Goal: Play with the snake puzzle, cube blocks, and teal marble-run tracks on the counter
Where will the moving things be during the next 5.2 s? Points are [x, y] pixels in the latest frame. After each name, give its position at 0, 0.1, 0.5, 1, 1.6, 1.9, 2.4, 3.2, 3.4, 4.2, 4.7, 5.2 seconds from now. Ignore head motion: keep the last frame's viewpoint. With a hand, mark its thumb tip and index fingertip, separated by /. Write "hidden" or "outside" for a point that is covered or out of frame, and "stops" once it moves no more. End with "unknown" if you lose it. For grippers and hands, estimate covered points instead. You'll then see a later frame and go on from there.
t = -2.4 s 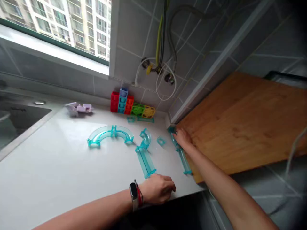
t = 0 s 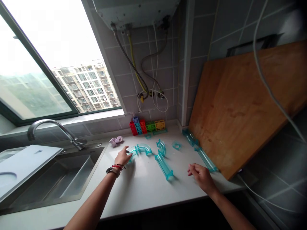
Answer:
teal curved track: [144, 149] [144, 149] [144, 149] [142, 147] [171, 138] [187, 137] [187, 138] [184, 139] stops
short teal curved track: [162, 148] [162, 148] [162, 148] [162, 148] [162, 148] [162, 148] [162, 148] [162, 148] [162, 148] [162, 148] [164, 143] [173, 138]
teal square connector: [177, 146] [177, 146] [177, 146] [177, 146] [177, 146] [177, 146] [177, 146] [177, 146] [178, 147] [181, 151] stops
left hand: [131, 150]/[129, 148] [130, 151]/[127, 149] [130, 150]/[127, 149] [132, 150]/[132, 150] [134, 151]/[135, 151] stops
right hand: [189, 165]/[189, 176] [178, 160]/[179, 169] [143, 150]/[142, 145] [140, 148]/[141, 146] [167, 139]/[172, 137] [184, 134]/[190, 137] [179, 136]/[184, 132] [166, 142]/[169, 139] [160, 145]/[164, 138] [173, 152]/[178, 147] [161, 142]/[167, 140] [171, 139]/[174, 136]

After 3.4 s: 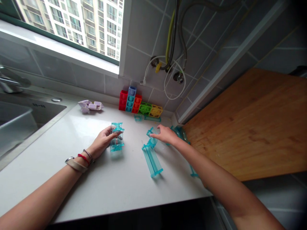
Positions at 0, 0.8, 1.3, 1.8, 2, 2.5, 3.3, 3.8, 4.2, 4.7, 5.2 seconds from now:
short teal curved track: [152, 137] [152, 137] [156, 133] [165, 131] [168, 133] stops
teal square connector: [168, 142] [170, 148] [170, 149] [170, 149] [170, 149] [170, 149] [170, 154] [149, 119] [138, 119] [158, 118] [166, 116]
teal square connector: [138, 118] [138, 118] [138, 118] [138, 118] [138, 118] [138, 118] [138, 118] [138, 118] [136, 120] [157, 119] [166, 117]
right hand: [151, 135]/[157, 128] [163, 147]/[169, 143] [152, 131]/[159, 131] [162, 132]/[167, 130] [167, 133]/[171, 131] [166, 139]/[171, 138] [168, 163]/[169, 147] [144, 122]/[150, 121] [129, 119]/[136, 116] [152, 119]/[158, 118] [164, 118]/[166, 117]

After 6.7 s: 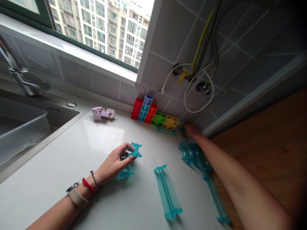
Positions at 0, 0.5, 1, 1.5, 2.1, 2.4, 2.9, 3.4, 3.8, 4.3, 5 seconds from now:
teal curved track: [129, 160] [130, 160] [126, 159] [128, 163] [129, 159] [130, 160] [148, 180] [162, 188] [175, 196] [193, 188] [197, 191]
wide teal straight track: [167, 192] [167, 192] [167, 192] [175, 189] [209, 192] stops
left hand: [136, 156]/[133, 153] [136, 156]/[133, 153] [135, 153]/[130, 153] [137, 157]/[130, 154] [137, 153]/[129, 144] [139, 153]/[131, 144] [160, 173]/[150, 165] [171, 190]/[165, 179] [184, 199]/[177, 186] [202, 189]/[193, 179] [211, 179]/[193, 174]
right hand: [183, 131]/[184, 128] [183, 131]/[185, 127] [191, 205]/[187, 194] [183, 211]/[183, 204] [218, 213]/[218, 210] [217, 216]/[220, 214] outside outside/[218, 222] outside/[218, 226] outside/[219, 219] outside/[215, 225]

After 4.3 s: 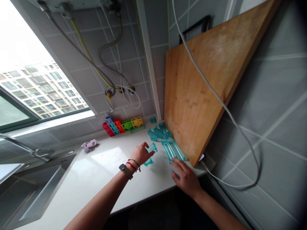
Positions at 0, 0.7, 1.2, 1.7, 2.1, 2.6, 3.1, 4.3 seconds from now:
teal curved track: [150, 155] [158, 155] stops
narrow teal straight track: [138, 129] [138, 129] [138, 129] [138, 129] [137, 129] [137, 132] [120, 163] [116, 162]
narrow teal straight track: [177, 150] [177, 150] [177, 150] [177, 150] [177, 150] [177, 150] [180, 155] [141, 153]
left hand: [154, 152]/[149, 149] [161, 143]/[155, 147] [141, 136]/[139, 136] [134, 134]/[133, 131] [133, 133]/[132, 130] [134, 137]/[132, 135] [117, 171]/[114, 166] [118, 166]/[115, 169]
right hand: [174, 171]/[170, 162] [174, 172]/[171, 167] [175, 170]/[173, 172] [176, 170]/[173, 173] [176, 170]/[173, 173] [183, 163]/[180, 158] [183, 170]/[181, 162] [135, 167]/[142, 159]

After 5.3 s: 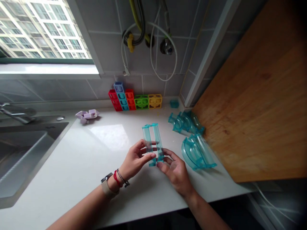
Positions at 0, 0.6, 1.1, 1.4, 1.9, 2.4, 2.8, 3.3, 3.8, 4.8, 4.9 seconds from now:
narrow teal straight track: [148, 143] [148, 144] [148, 145] [145, 150] [147, 149] [146, 151] [149, 150] [194, 142] [210, 147] [208, 149] [208, 149]
narrow teal straight track: [158, 142] [156, 145] [156, 145] [150, 147] [152, 146] [152, 148] [153, 147] [198, 141] [214, 146] stops
left hand: [155, 155]/[152, 149] [156, 157]/[149, 152] [155, 156]/[145, 150] [139, 140]/[143, 134] [135, 138]/[137, 133] [133, 139]/[137, 133] [138, 138]/[144, 134] [142, 142]/[149, 138] [145, 145]/[151, 142] [144, 143]/[147, 142] [140, 140]/[141, 142]
right hand: [159, 163]/[161, 150] [158, 167]/[158, 152] [158, 167]/[158, 152] [157, 167]/[161, 149] [158, 166]/[159, 154] [156, 169]/[157, 159] [157, 164]/[159, 150] [199, 149]/[199, 132] [209, 147]/[210, 141] [155, 152]/[151, 144] [143, 146]/[141, 138]

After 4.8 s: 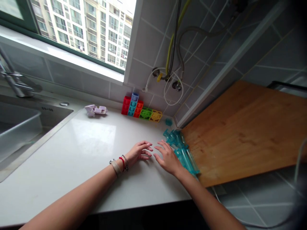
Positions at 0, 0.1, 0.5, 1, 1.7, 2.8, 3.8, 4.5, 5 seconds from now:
lilac snake puzzle: [96, 111] [96, 111] [96, 111] [96, 111] [113, 115] [131, 144] [133, 144] [131, 141] [133, 139]
left hand: [152, 145]/[151, 146] [148, 142]/[146, 145] [138, 134]/[136, 138] [129, 127]/[128, 125] [119, 114]/[119, 115] [136, 139]/[134, 133] [136, 136]/[136, 139] [133, 132]/[134, 133] [136, 138]/[134, 131]
right hand: [156, 155]/[153, 148] [147, 149]/[145, 142] [135, 139]/[132, 141] [136, 141]/[134, 143] [141, 136]/[137, 138] [141, 138]/[140, 138] [142, 137]/[140, 136] [139, 140]/[141, 135] [141, 141]/[142, 135]

